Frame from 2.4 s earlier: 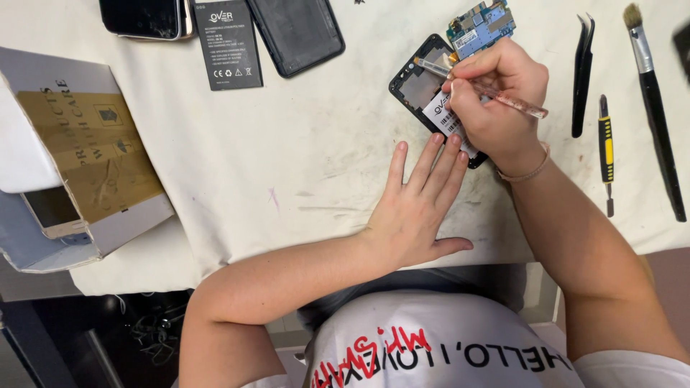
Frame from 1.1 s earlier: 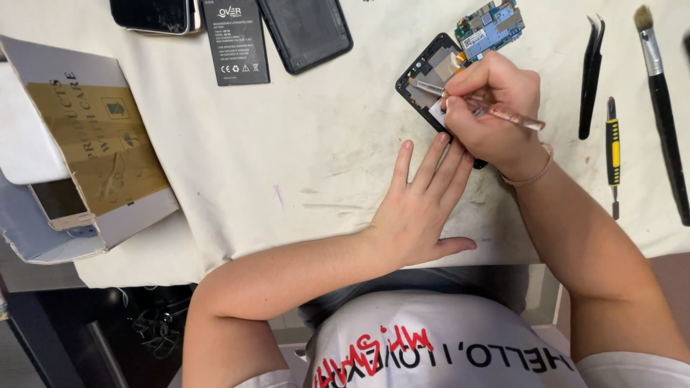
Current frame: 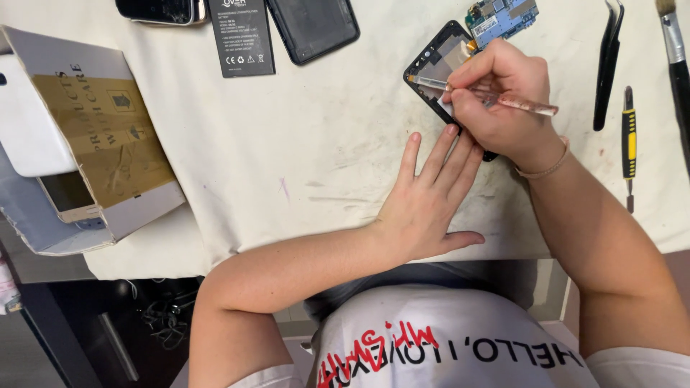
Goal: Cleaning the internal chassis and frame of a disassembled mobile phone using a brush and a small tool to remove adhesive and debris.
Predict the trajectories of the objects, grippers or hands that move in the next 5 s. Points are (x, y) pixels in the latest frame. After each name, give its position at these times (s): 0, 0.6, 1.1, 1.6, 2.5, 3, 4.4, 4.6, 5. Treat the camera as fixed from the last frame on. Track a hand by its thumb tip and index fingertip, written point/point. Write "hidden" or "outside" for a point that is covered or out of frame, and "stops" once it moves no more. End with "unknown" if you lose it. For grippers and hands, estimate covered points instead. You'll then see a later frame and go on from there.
small brush with clear pink handle: (483, 95) (489, 97) (499, 82) (505, 77) (515, 78) (509, 76) (497, 75) (498, 74) (502, 68)
right hand: (463, 88)/(463, 85) (451, 87)/(443, 82) (452, 84)/(442, 83) (463, 84)/(450, 88) (471, 86)/(460, 88) (464, 84)/(453, 86) (450, 72)/(441, 71) (453, 69)/(443, 68) (461, 60)/(449, 59)

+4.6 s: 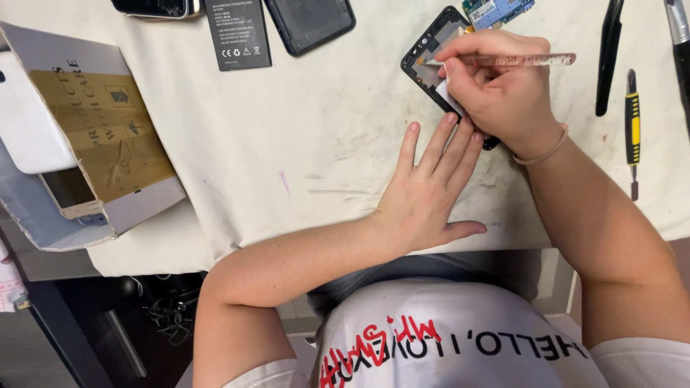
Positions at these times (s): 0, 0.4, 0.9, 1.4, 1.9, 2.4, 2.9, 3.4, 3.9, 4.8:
small brush with clear pink handle: (496, 60) (500, 55) (501, 64) (494, 70) (497, 69) (514, 67) (512, 66) (523, 59) (516, 56) (500, 62)
right hand: (450, 57)/(440, 56) (459, 47)/(446, 47) (459, 54)/(446, 56) (445, 67)/(435, 69) (451, 73)/(438, 76) (468, 74)/(450, 78) (468, 74)/(451, 76) (476, 67)/(459, 69) (470, 58)/(454, 62) (457, 58)/(442, 54)

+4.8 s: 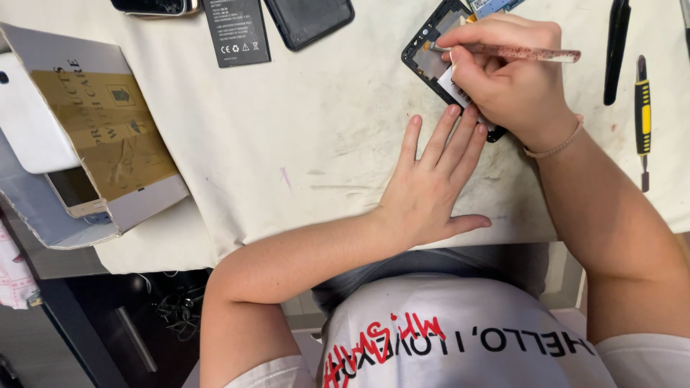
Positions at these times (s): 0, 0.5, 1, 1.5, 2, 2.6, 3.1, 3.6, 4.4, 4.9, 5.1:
small brush with clear pink handle: (502, 51) (522, 32) (518, 36) (533, 20) (540, 11) (535, 20) (536, 27) (525, 40) (523, 50) (515, 54) (512, 57)
left hand: (489, 224)/(483, 127) (488, 224)/(483, 126) (488, 224)/(484, 126) (488, 224)/(483, 126) (489, 224)/(482, 127) (491, 223)/(495, 132) stops
right hand: (458, 48)/(442, 44) (474, 26)/(458, 25) (473, 24)/(458, 26) (483, 14)/(470, 13) (489, 6)/(479, 13) (499, 22)/(482, 23) (496, 35)/(479, 39) (483, 49)/(466, 55) (472, 58)/(454, 64) (464, 58)/(447, 62) (460, 60)/(445, 63)

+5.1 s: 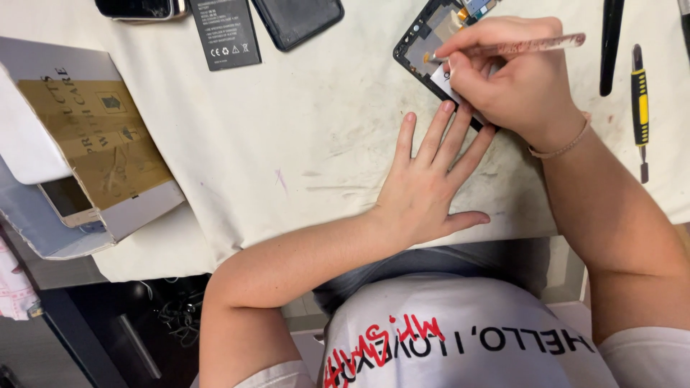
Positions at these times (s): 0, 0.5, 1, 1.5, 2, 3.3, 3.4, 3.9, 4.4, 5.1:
small brush with clear pink handle: (505, 48) (491, 56) (512, 31) (505, 34) (526, 24) (541, 31) (546, 29) (541, 29) (522, 49) (480, 65)
right hand: (452, 54)/(438, 58) (445, 55)/(447, 52) (465, 27)/(466, 27) (466, 22)/(470, 23) (480, 14)/(477, 23) (498, 22)/(495, 29) (504, 27)/(499, 31) (484, 32)/(487, 36) (471, 54)/(470, 53) (443, 62)/(441, 58)

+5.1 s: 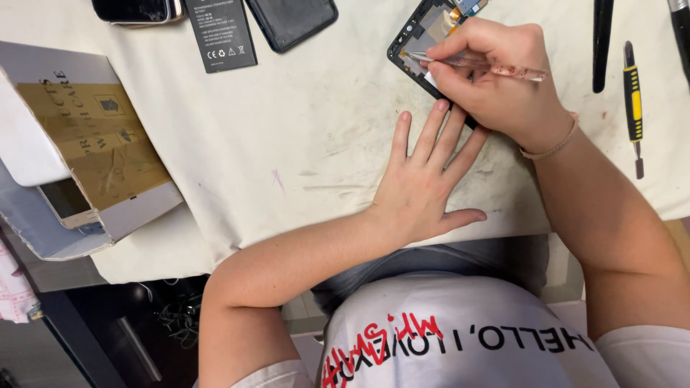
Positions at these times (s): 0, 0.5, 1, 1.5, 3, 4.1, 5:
small brush with clear pink handle: (473, 65) (496, 34) (506, 27) (513, 40) (493, 38) (495, 69) (502, 67)
opened phone chassis with white barcode label: (453, 60) (453, 60) (453, 60) (457, 59) (441, 40) stops
left hand: (486, 216)/(484, 126) (487, 217)/(486, 126) (487, 217)/(486, 126) (501, 226)/(497, 131) (478, 190)/(450, 113) stops
right hand: (437, 61)/(435, 58) (456, 24)/(457, 22) (462, 14)/(465, 16) (475, 22)/(475, 18) (448, 44)/(436, 47) (463, 86)/(447, 94) (465, 87)/(457, 97)

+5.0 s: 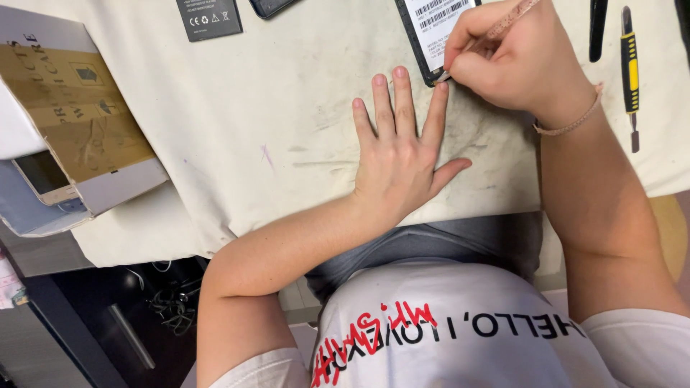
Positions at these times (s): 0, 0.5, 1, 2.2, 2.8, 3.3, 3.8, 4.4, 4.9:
small brush with clear pink handle: (496, 30) (497, 26) (499, 19) (518, 12) (510, 23) (512, 21) (508, 10) outside hidden
right hand: (458, 53)/(451, 65) (470, 48)/(456, 54) (477, 46)/(459, 50) (500, 29)/(479, 38) (513, 26)/(492, 38) (524, 16)/(502, 28) (524, 10)/(497, 20) outside/(493, 3) unknown

